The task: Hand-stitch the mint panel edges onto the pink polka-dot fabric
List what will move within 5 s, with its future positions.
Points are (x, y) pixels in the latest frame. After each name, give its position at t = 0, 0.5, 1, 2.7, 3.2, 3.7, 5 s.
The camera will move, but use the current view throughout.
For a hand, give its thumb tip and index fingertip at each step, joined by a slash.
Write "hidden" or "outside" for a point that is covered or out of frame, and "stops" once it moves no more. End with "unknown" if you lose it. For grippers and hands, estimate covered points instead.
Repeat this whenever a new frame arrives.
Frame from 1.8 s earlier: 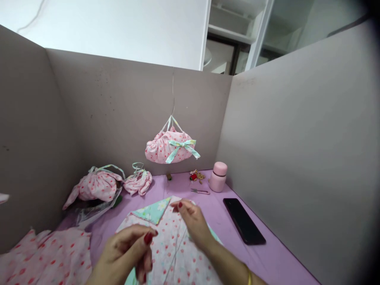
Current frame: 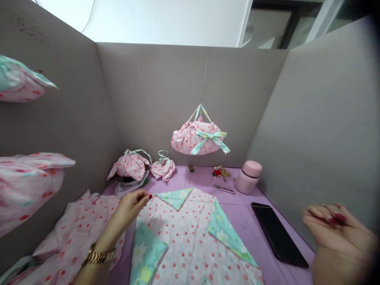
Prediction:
sewing needle with thread: (152, 196) (139, 193) (160, 200) (120, 189) (121, 189) (136, 186) (186, 217)
left hand: (152, 195)/(151, 201) (142, 194)/(139, 197) (159, 200)/(160, 207) (122, 181)/(122, 185) (120, 183)/(123, 182) (131, 183)/(134, 183) (179, 217)/(183, 217)

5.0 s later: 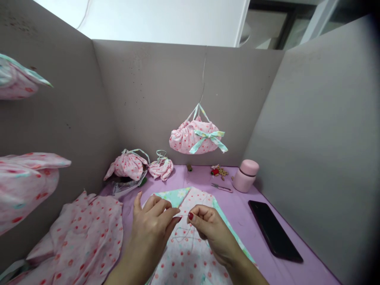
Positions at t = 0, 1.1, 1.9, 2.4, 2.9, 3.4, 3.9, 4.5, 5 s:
sewing needle with thread: (185, 216) (186, 216) (183, 217) (187, 218) (187, 219) (187, 219) (189, 221) (197, 209) (200, 196)
left hand: (177, 216)/(182, 216) (181, 217)/(183, 221) (182, 212)/(186, 213) (183, 216)/(190, 218) (182, 215)/(186, 223) (180, 215)/(180, 225) (187, 222)/(182, 230) (179, 214)/(181, 212) (167, 199)/(171, 198)
right hand: (188, 212)/(192, 224) (187, 212)/(191, 222) (180, 221)/(185, 235) (186, 219)/(195, 231) (186, 222)/(194, 234) (187, 221)/(196, 234) (189, 219)/(195, 229) (196, 208)/(203, 217) (203, 198)/(202, 201)

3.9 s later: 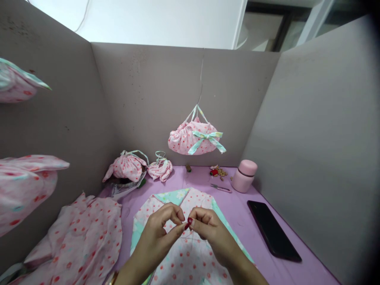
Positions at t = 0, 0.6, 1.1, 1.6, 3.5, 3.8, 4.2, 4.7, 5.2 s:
sewing needle with thread: (188, 222) (195, 210) (198, 197) (235, 185) hidden hidden (288, 181) (367, 200) outside
left hand: (186, 222)/(180, 230) (177, 215)/(179, 213) (165, 200)/(169, 199) (156, 202)/(154, 187) unknown
right hand: (187, 220)/(193, 230) (194, 208)/(201, 218) (201, 198)/(200, 202) (236, 186)/(236, 187) unknown

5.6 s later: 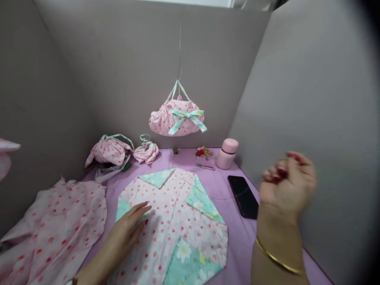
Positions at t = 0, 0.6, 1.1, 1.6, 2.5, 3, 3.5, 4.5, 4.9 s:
pink polka-dot fabric with mint corners: (171, 220) (171, 220) (170, 222) (171, 224) (170, 224) (164, 224) (164, 224) (169, 225) (170, 224)
sewing needle with thread: (289, 155) (180, 247) (163, 275) (164, 275) outside outside outside outside outside
left hand: (144, 220)/(153, 208) outside outside outside outside unknown
right hand: (281, 160)/(285, 159) (184, 247)/(181, 255) (169, 278)/(163, 273) (167, 281)/(162, 276) outside outside outside outside outside

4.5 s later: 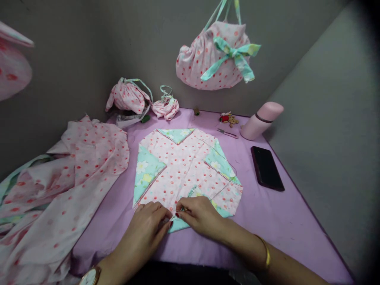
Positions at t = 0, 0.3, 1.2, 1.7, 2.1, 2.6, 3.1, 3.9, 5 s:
left hand: (170, 220)/(173, 221) (169, 218)/(173, 223) (169, 217)/(174, 216) (170, 216)/(175, 217) (169, 217)/(177, 218) (170, 218)/(175, 215) (170, 217)/(178, 218) (164, 213)/(174, 216) (172, 217)/(178, 223)
right hand: (180, 214)/(177, 216) (180, 213)/(179, 217) (182, 214)/(181, 220) (184, 216)/(185, 223) (185, 216)/(185, 222) (183, 214)/(181, 217) (181, 216)/(179, 219) (181, 213)/(177, 215) (182, 213)/(179, 215)

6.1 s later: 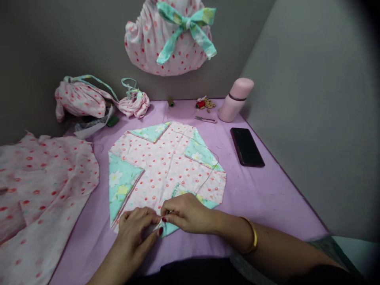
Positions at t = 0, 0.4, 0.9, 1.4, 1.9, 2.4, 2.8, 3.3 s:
sewing needle with thread: (161, 219) (161, 218) (162, 221) (161, 215) (161, 213) (164, 203) (164, 203) (165, 215)
left hand: (161, 227)/(163, 224) (162, 230)/(165, 225) (156, 241)/(153, 246) (156, 229)/(157, 225) (154, 227)/(156, 230) (154, 221)/(154, 232) (158, 220)/(161, 228) (161, 230)/(163, 231)
right hand: (165, 218)/(163, 220) (165, 219)/(163, 219) (166, 218)/(165, 218) (166, 214)/(161, 214) (168, 214)/(161, 212) (167, 204)/(165, 203) (168, 203)/(166, 202) (172, 214)/(166, 217)

